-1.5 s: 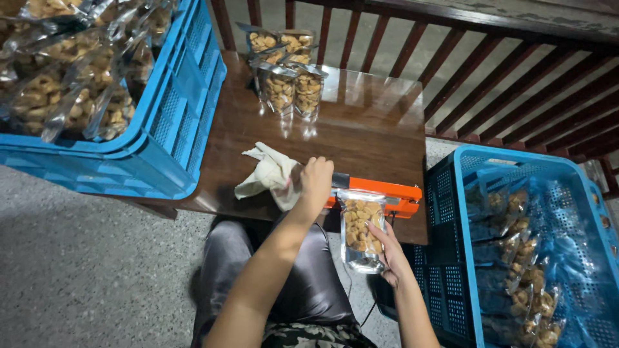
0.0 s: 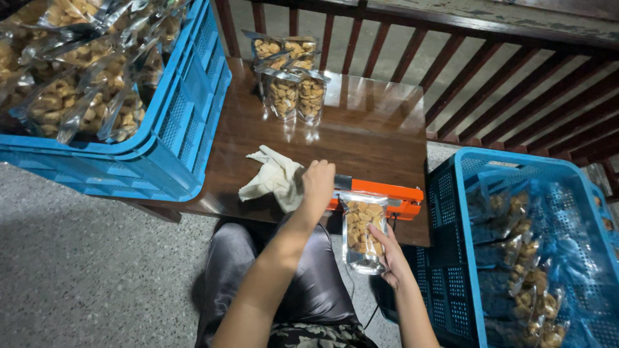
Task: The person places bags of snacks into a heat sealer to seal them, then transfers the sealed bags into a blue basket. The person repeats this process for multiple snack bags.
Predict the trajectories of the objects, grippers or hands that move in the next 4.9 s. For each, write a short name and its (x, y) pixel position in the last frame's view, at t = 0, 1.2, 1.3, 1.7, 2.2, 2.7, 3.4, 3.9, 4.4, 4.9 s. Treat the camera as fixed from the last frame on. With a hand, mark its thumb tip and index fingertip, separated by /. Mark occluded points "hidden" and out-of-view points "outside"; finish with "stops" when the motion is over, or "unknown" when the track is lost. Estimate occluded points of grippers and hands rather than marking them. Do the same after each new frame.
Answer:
clear snack pouch: (366, 232) (535, 225) (554, 219) (504, 216) (514, 207) hidden hidden hidden hidden hidden
clear snack pouch: (310, 97) (310, 97) (310, 97) (310, 97) (310, 97) (310, 94) (349, 105) (359, 249) (359, 232) (367, 233)
left hand: (326, 174)/(331, 174) (518, 242)/(539, 194) (537, 226)/(550, 183) (470, 220)/(474, 210) (462, 212)/(467, 204) (329, 94)/(333, 83) (348, 67)/(354, 52) (343, 170)/(342, 158) (332, 177)/(331, 166) (328, 181)/(326, 171)
right hand: (371, 229)/(372, 219) (534, 246)/(546, 215) (560, 238)/(584, 218) (495, 227)/(503, 224) (509, 200)/(520, 202) (355, 110)/(356, 100) (337, 111)/(359, 84) (367, 234)/(358, 231) (370, 216)/(356, 216) (376, 218)/(366, 216)

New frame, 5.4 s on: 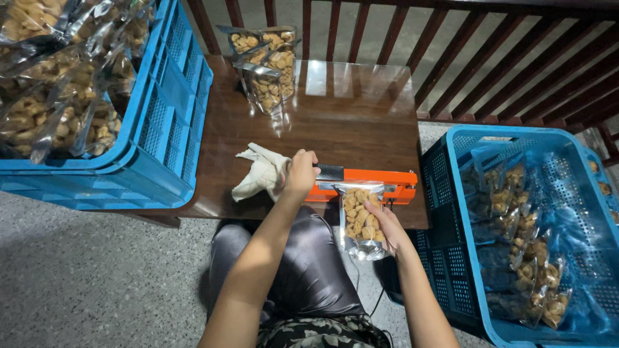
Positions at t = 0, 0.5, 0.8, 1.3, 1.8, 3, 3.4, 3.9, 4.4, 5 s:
clear snack pouch: (364, 218) (363, 219) (363, 220) (362, 219) (395, 230) (500, 215) hidden hidden hidden hidden
clear snack pouch: (265, 89) (265, 89) (265, 89) (265, 89) (265, 89) (265, 89) (265, 89) (260, 89) (260, 84) (337, 184)
left hand: (317, 170)/(314, 162) (318, 170)/(313, 162) (317, 169)/(313, 162) (318, 170)/(318, 160) (398, 235)/(378, 197) (466, 222)/(468, 215) (432, 164)/(419, 180) (257, 84)/(258, 67) (266, 73)/(268, 71) (349, 128)/(365, 113)
right hand: (367, 203)/(359, 203) (367, 204)/(357, 205) (365, 204)/(357, 205) (367, 201)/(356, 202) (408, 227)/(402, 216) (484, 225)/(504, 214) (475, 178)/(474, 189) (331, 146)/(331, 127) (315, 135)/(317, 126) (334, 193)/(372, 148)

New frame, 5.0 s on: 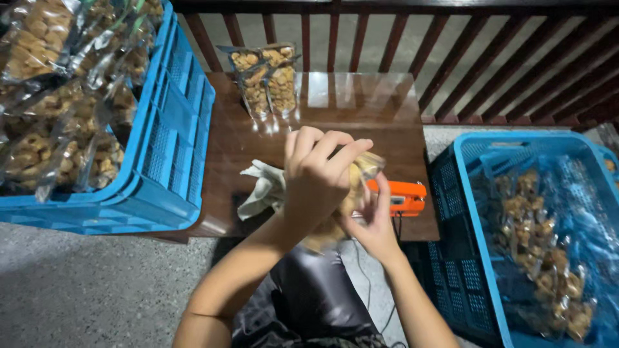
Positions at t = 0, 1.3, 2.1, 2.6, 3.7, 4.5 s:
orange heat sealer: (379, 197) (367, 197) (369, 196) (368, 195) (369, 196) (362, 197)
clear snack pouch: (340, 203) (355, 231) (362, 231) (362, 231) (362, 230) (372, 239)
left hand: (351, 157)/(366, 142) (328, 183)/(328, 176) (319, 186)/(322, 179) (319, 185)/(322, 179) (319, 185)/(321, 180) (334, 186)/(329, 166)
right hand: (338, 216)/(375, 169) (367, 221)/(366, 216) (372, 224)/(376, 215) (372, 225)/(378, 214) (372, 226)/(379, 216) (386, 234)/(384, 220)

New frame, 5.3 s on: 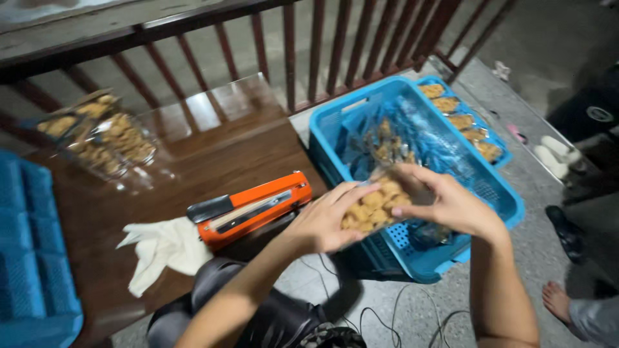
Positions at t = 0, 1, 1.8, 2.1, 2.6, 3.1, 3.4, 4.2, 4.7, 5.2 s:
orange heat sealer: (251, 210) (251, 210) (251, 210) (251, 210) (251, 210) (251, 210) (251, 210) (251, 210) (259, 200) (257, 198)
clear snack pouch: (375, 206) (396, 203) (400, 198) hidden hidden hidden hidden hidden hidden hidden
clear snack pouch: (129, 141) (129, 141) (129, 141) (129, 141) (129, 141) (116, 136) (91, 157) (250, 241) (272, 238) (266, 238)
left hand: (359, 238)/(372, 185) (379, 205)/(383, 198) (381, 204)/(387, 199) (344, 186)/(348, 178) (124, 188)/(120, 175) (94, 213)/(88, 203) (62, 210)/(48, 201) (172, 212)/(171, 207) (210, 208)/(202, 198) (208, 207)/(198, 198)
right hand: (396, 207)/(394, 163) (406, 208)/(411, 202) (394, 202)/(410, 190) (366, 178)/(367, 172) (147, 168)/(136, 158) (96, 120)/(92, 115) (70, 134)/(54, 124) (237, 253)/(246, 208) (261, 231)/(267, 214) (255, 232)/(263, 213)

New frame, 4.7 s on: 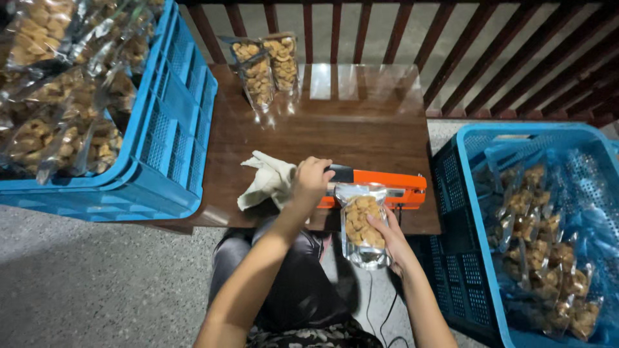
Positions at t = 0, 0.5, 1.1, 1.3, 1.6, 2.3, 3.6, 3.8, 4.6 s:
clear snack pouch: (365, 226) (359, 223) (366, 223) (366, 222) (365, 224) (366, 223) (374, 239) (377, 246) (388, 284)
left hand: (332, 173)/(329, 161) (330, 172)/(328, 160) (328, 174)/(324, 165) (327, 174)/(325, 166) (328, 174)/(326, 167) (329, 175)/(327, 166) (365, 231)/(335, 195) (385, 245)/(351, 203) (401, 293)/(393, 218)
right hand: (371, 218)/(376, 205) (365, 216)/(373, 202) (369, 212)/(382, 200) (369, 213)/(382, 200) (367, 215)/(382, 203) (367, 215)/(382, 202) (381, 243)/(393, 218) (387, 252)/(399, 225) (453, 227)/(442, 221)

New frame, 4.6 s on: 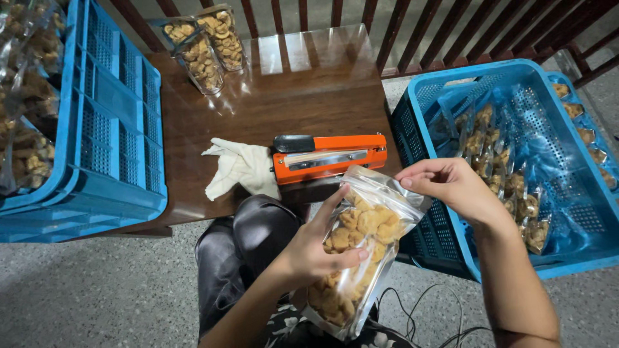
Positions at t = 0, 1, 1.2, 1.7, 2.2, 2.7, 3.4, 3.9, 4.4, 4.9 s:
clear snack pouch: (358, 251) (355, 251) (354, 256) (352, 253) (364, 245) (505, 196) (500, 196) (501, 196) hidden hidden
left hand: (361, 258)/(347, 186) (364, 262)/(349, 188) (365, 263)/(351, 190) (363, 264)/(351, 193) (371, 264)/(369, 189) (436, 215)/(449, 171) (374, 207)/(380, 192) (369, 202)/(376, 189) (310, 153)/(314, 144) (182, 98)/(175, 88)
right hand: (409, 184)/(400, 180) (400, 198)/(386, 189) (399, 204)/(387, 194) (414, 217)/(394, 202) (421, 218)/(398, 198) (526, 207)/(528, 182) (484, 220)/(505, 209) (529, 193)/(530, 191) (360, 143)/(353, 139) (199, 80)/(181, 53)

